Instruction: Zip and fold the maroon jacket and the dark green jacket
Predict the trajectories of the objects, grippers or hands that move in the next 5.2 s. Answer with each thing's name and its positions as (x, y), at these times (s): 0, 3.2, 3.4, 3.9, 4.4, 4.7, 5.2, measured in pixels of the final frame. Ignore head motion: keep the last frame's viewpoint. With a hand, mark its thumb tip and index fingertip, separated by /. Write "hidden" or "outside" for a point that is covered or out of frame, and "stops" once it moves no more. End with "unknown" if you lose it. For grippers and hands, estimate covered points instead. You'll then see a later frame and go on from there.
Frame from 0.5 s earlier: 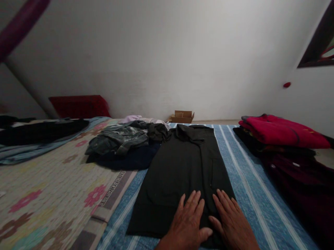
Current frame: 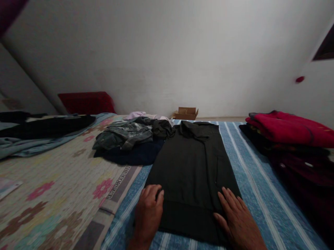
dark green jacket: (189, 168) (192, 147) (189, 149) (190, 145) (189, 145) stops
right hand: (214, 215)/(217, 195) (198, 154)/(200, 149) unknown

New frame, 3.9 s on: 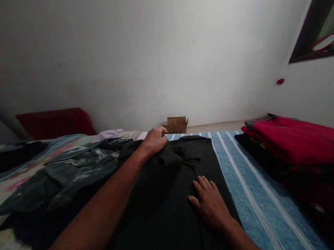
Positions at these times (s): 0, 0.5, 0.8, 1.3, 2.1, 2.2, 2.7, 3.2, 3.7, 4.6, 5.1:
dark green jacket: (175, 184) (173, 185) (173, 188) (172, 190) (172, 192) (171, 188) (178, 187) (176, 185) (179, 182) (171, 184) (169, 190)
left hand: (163, 139)/(168, 134) (215, 193)/(218, 189) (226, 206)/(226, 199) (233, 246)/(234, 217) (232, 238)/(225, 212) (202, 203)/(200, 190) (176, 190)/(168, 179) (171, 186)/(164, 173) (178, 153)/(177, 150) (152, 169)/(151, 168) (130, 202)/(125, 205)
right hand: (190, 196)/(194, 182) (214, 175)/(210, 169) (218, 169)/(211, 170) (210, 181)/(207, 173) (214, 184)/(209, 173) (214, 183)/(209, 172) (218, 184)/(214, 170) (194, 212)/(185, 201) stops

